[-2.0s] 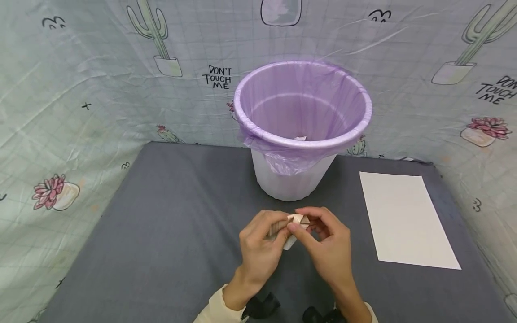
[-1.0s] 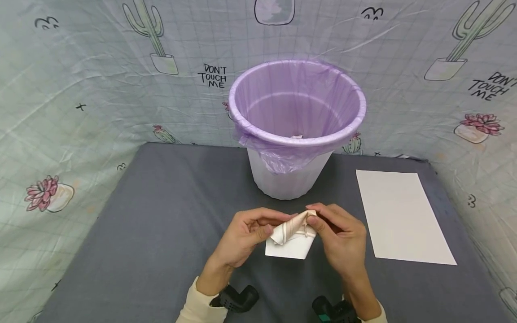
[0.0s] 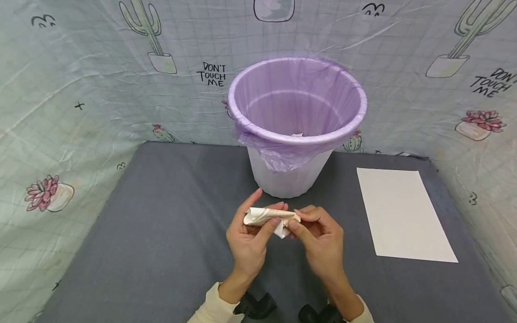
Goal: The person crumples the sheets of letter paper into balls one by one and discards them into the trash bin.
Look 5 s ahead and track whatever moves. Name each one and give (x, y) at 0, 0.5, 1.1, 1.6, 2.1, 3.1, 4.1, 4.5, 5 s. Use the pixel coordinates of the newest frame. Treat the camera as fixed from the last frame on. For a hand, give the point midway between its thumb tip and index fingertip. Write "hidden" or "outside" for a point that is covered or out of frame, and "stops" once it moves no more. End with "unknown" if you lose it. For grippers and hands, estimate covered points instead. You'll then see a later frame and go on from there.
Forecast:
crumpled white paper: (273, 220) (278, 224) (297, 227) (296, 220) (286, 222) (282, 225) (278, 219) (283, 220) (286, 220)
left hand: (269, 205) (279, 216) (293, 227) (290, 214) (281, 214) (280, 217) (275, 211) (280, 217) (281, 221)
right hand: (290, 221) (285, 226) (298, 225) (303, 218) (291, 216) (285, 219) (287, 218) (286, 223) (290, 224)

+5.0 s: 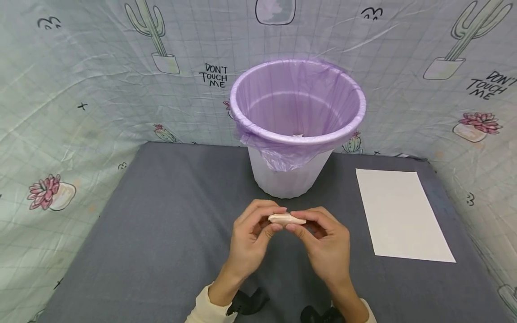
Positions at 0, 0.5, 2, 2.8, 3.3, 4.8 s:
crumpled white paper: (287, 219) (285, 228) (298, 234) (303, 232) (300, 237) (302, 260)
left hand: (282, 220) (276, 228) (287, 223) (295, 230) (291, 231) (289, 232)
right hand: (290, 222) (289, 231) (304, 246) (305, 240) (303, 250) (297, 260)

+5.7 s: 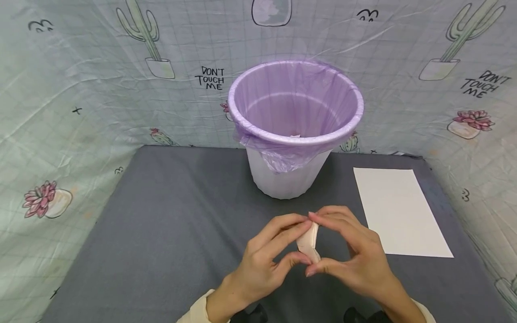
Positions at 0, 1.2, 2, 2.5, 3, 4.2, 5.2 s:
crumpled white paper: (309, 242) (307, 235) (299, 243) (294, 242) (293, 238) (302, 265) (309, 250)
left hand: (308, 243) (302, 237) (296, 246) (288, 247) (287, 240) (293, 270) (303, 257)
right hand: (309, 245) (306, 236) (301, 247) (292, 249) (293, 243) (303, 268) (311, 243)

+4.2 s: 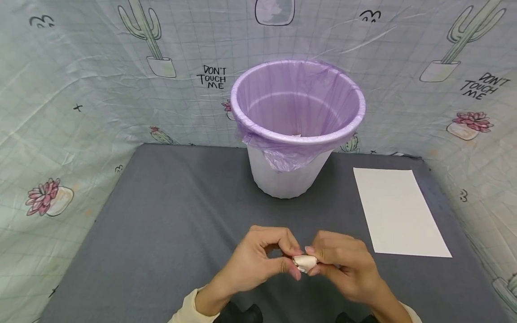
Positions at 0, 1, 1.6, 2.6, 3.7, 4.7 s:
crumpled white paper: (305, 263) (311, 249) (311, 247) (294, 211) (300, 219) (293, 236)
left hand: (296, 268) (306, 255) (307, 254) (286, 203) (286, 216) (286, 226)
right hand: (307, 266) (313, 241) (311, 248) (298, 223) (306, 228) (295, 249)

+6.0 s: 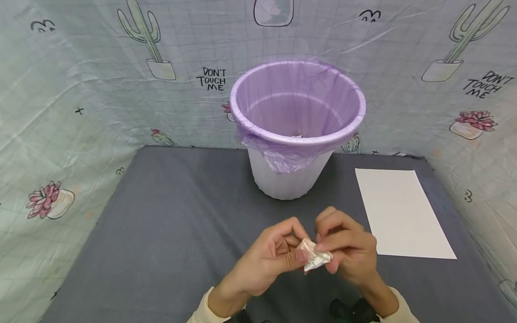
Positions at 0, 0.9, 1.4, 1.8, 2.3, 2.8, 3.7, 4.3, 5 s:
crumpled white paper: (313, 256) (304, 227) (305, 226) (308, 230) (305, 235) (303, 231) (301, 248) (299, 256) (297, 270)
left hand: (309, 253) (302, 237) (304, 230) (304, 229) (299, 246) (301, 242) (291, 246) (290, 256) (296, 260)
right hand: (321, 258) (306, 229) (307, 228) (313, 229) (309, 237) (314, 237) (312, 256) (304, 269) (306, 287)

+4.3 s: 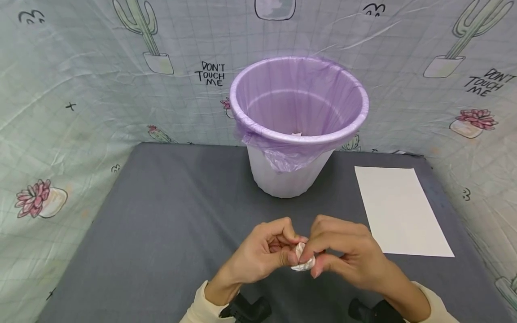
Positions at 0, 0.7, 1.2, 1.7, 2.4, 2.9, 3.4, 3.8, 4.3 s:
crumpled white paper: (303, 257) (302, 272) (295, 262) (301, 253) (308, 259) (313, 254) (311, 256) (312, 248) (309, 244)
left hand: (293, 257) (299, 261) (291, 266) (295, 259) (303, 271) (302, 263) (304, 265) (309, 261) (308, 260)
right hand: (309, 270) (312, 289) (304, 276) (308, 254) (305, 264) (311, 265) (314, 268) (314, 256) (308, 249)

